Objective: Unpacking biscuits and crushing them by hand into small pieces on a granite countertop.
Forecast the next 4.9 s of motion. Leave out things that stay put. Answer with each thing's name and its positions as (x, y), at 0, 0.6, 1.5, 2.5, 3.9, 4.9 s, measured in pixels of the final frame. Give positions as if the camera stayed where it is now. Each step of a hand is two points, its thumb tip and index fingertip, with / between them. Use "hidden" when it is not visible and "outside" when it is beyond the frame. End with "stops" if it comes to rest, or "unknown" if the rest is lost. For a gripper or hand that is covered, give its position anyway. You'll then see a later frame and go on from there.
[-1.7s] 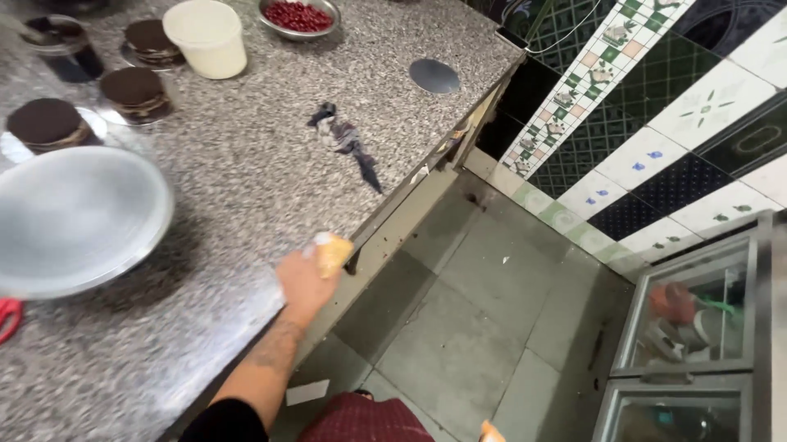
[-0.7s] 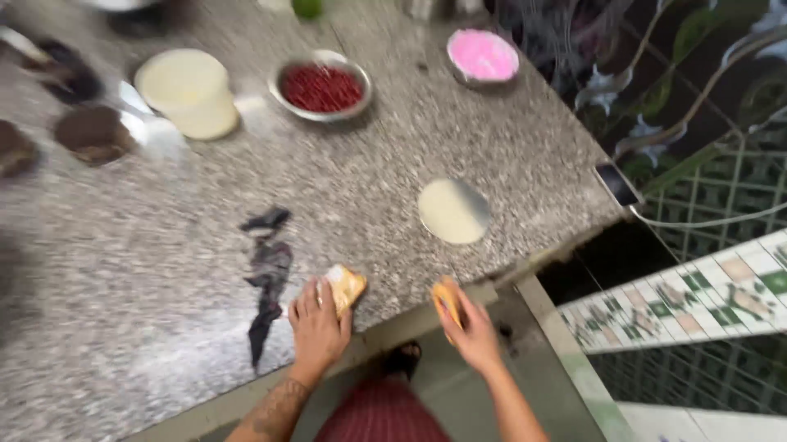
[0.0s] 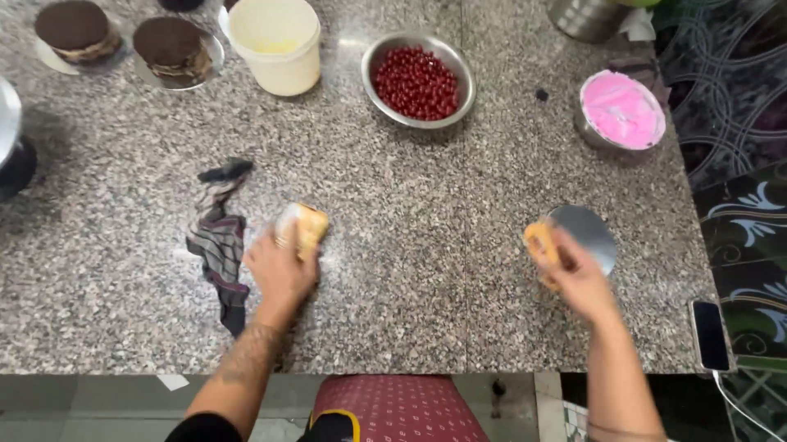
yellow Parle-G biscuit packet: (304, 228) (401, 250) (406, 250) (436, 293) (436, 319) (408, 346)
yellow Parle-G biscuit packet: (542, 249) (463, 270) (448, 278) (516, 272) stops
left hand: (320, 254)/(297, 225) (400, 283)/(401, 250) (402, 280)/(405, 246) (433, 305)/(431, 287) (432, 290)/(426, 295) (395, 290)/(423, 292)
right hand: (539, 258)/(546, 239) (463, 295)/(477, 261) (452, 311)/(464, 278) (451, 307)/(461, 289) (456, 335)/(462, 335) (418, 352)/(413, 327)

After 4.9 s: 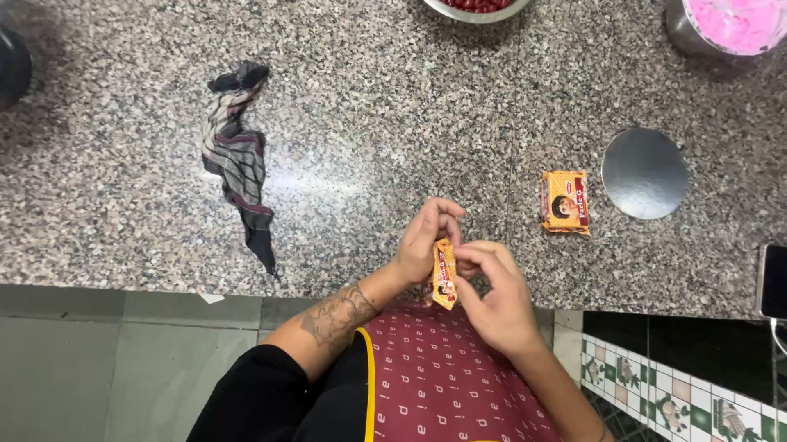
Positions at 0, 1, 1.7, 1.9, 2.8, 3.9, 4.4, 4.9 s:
yellow Parle-G biscuit packet: (443, 274) (442, 272) (447, 272) (452, 267) (454, 258) (448, 253) (454, 255) (466, 256)
left hand: (430, 213)/(461, 217) (442, 216)/(452, 219) (442, 275)/(454, 258) (448, 271)/(451, 265) (449, 260)/(444, 255) (442, 250)/(444, 230) (439, 245)/(448, 216) (445, 269)/(445, 203)
right hand: (454, 280)/(450, 254) (457, 267)/(459, 265) (455, 270)/(459, 267) (456, 266)/(462, 265) (456, 262)/(461, 259) (453, 262)/(459, 261) (463, 261)/(469, 248) (487, 260)/(488, 243)

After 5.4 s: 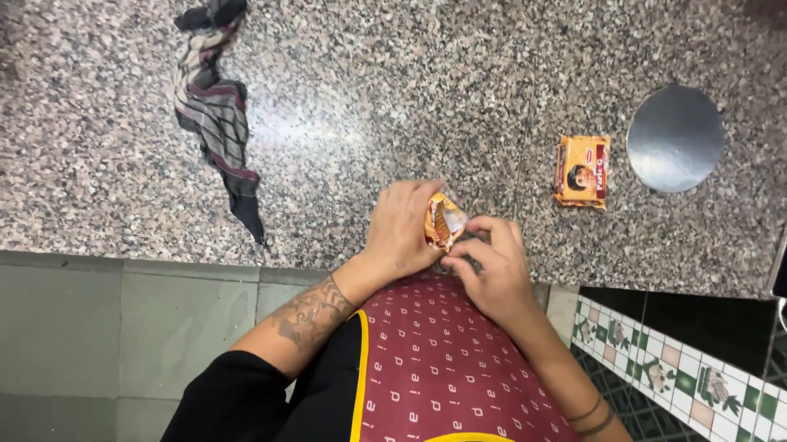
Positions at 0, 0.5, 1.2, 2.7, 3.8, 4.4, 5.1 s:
yellow Parle-G biscuit packet: (443, 221) (425, 208) (410, 216) (417, 135) (403, 166) (398, 211) (416, 190)
left hand: (447, 236)/(438, 181) (426, 219)/(416, 174) (411, 235)/(399, 178) (397, 158)/(414, 109) (407, 189)/(395, 153) (403, 192)/(419, 205) (408, 183)/(433, 182)
right hand: (446, 261)/(455, 246) (446, 259)/(452, 255) (509, 294)/(510, 292) (500, 278)/(501, 276) (422, 181)/(430, 166) (425, 182)/(421, 177) (414, 226)/(423, 175)

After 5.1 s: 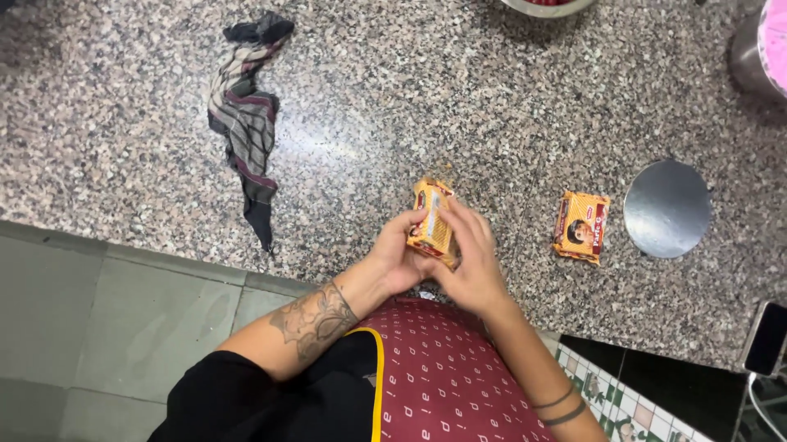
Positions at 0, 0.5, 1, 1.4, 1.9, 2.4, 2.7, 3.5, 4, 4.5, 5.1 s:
yellow Parle-G biscuit packet: (433, 221) (447, 211) (446, 202) (458, 193) (496, 176) (477, 205) (605, 198) (656, 217) stops
yellow Parle-G biscuit packet: (582, 226) (582, 226) (582, 226) (582, 226) (582, 226) (582, 226) (582, 226) (576, 251) (448, 298) (294, 263) (250, 275)
left hand: (424, 213)/(447, 215) (429, 197)/(456, 211) (412, 191)/(461, 212) (404, 205)/(430, 230) (408, 208)/(432, 225) (412, 215)/(417, 217) (388, 209)/(391, 210) (455, 362)/(460, 336) (441, 312)/(443, 273) (304, 269)/(324, 230) (273, 266)/(307, 244)
right hand: (426, 255)/(442, 208) (456, 231)/(467, 204) (472, 206)/(473, 205) (483, 191)/(487, 191) (520, 187)/(525, 184) (520, 220)/(527, 222) (624, 240)/(623, 241) (542, 262)/(598, 252) (412, 324)/(490, 307) (338, 270)/(341, 264) (280, 292)/(286, 283)

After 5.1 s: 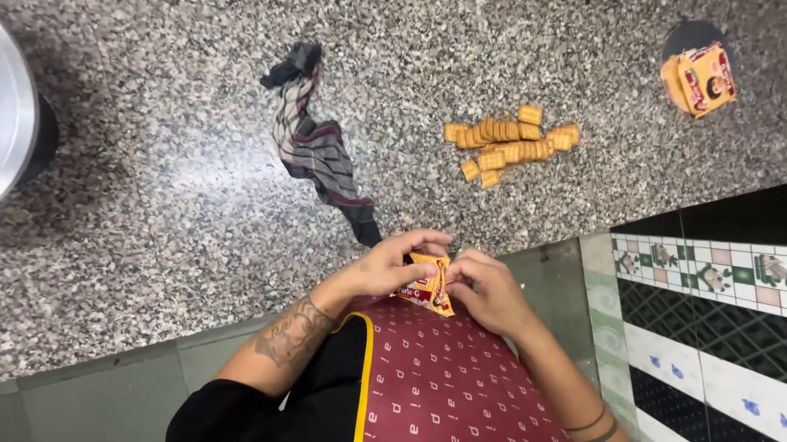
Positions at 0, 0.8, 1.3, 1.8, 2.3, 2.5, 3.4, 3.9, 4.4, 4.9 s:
yellow Parle-G biscuit packet: (425, 284) (412, 257) (417, 243) (416, 245) (424, 239) (422, 247) (425, 249) (430, 255) (418, 244) (417, 223)
left hand: (432, 268)/(447, 237) (409, 266)/(419, 253) (409, 250)/(408, 240) (407, 245)/(399, 237) (417, 240)/(413, 234) (419, 239)/(413, 236) (424, 259)/(405, 226) (421, 278)/(434, 240) (415, 257)/(419, 231) (415, 246)/(416, 213)
right hand: (447, 287)/(449, 277) (423, 261)/(425, 261) (426, 252)/(431, 251) (436, 250)/(437, 250) (434, 256)/(444, 244) (438, 249)/(447, 233) (445, 252)/(453, 238) (462, 254)/(471, 241) (442, 262)/(446, 241) (444, 236)/(450, 218)

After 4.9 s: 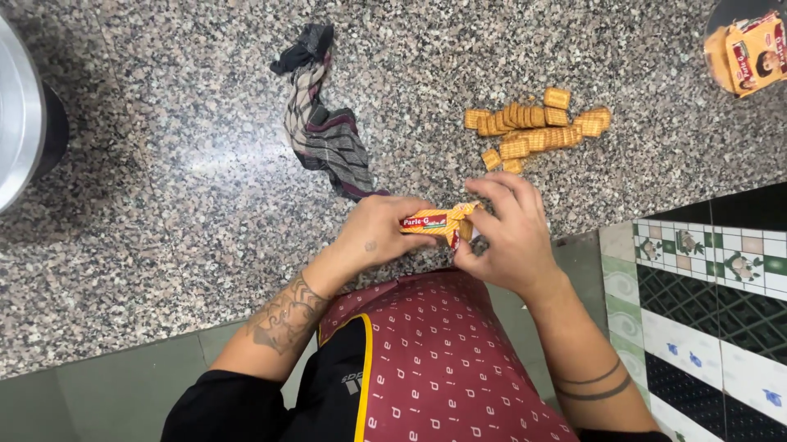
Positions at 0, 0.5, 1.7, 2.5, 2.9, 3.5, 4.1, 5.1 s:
yellow Parle-G biscuit packet: (438, 225) (424, 189) (390, 153) (422, 202) (442, 217) (439, 215) (420, 208) (406, 176)
handful of small golden biscuits: hidden hidden (433, 159) (460, 140) stops
left hand: (434, 245)/(435, 211) (419, 210)/(419, 174) (387, 177)/(384, 143) (421, 190)/(419, 189) (422, 218)/(439, 186) (409, 223)/(437, 192) (406, 214)/(422, 189) (383, 192)/(391, 156)
right hand: (465, 237)/(472, 218) (454, 198)/(458, 178) (473, 158)/(493, 125) (431, 207)/(421, 202) (447, 231)/(454, 194) (465, 244)/(472, 214) (439, 236)/(439, 211) (451, 185)/(464, 168)

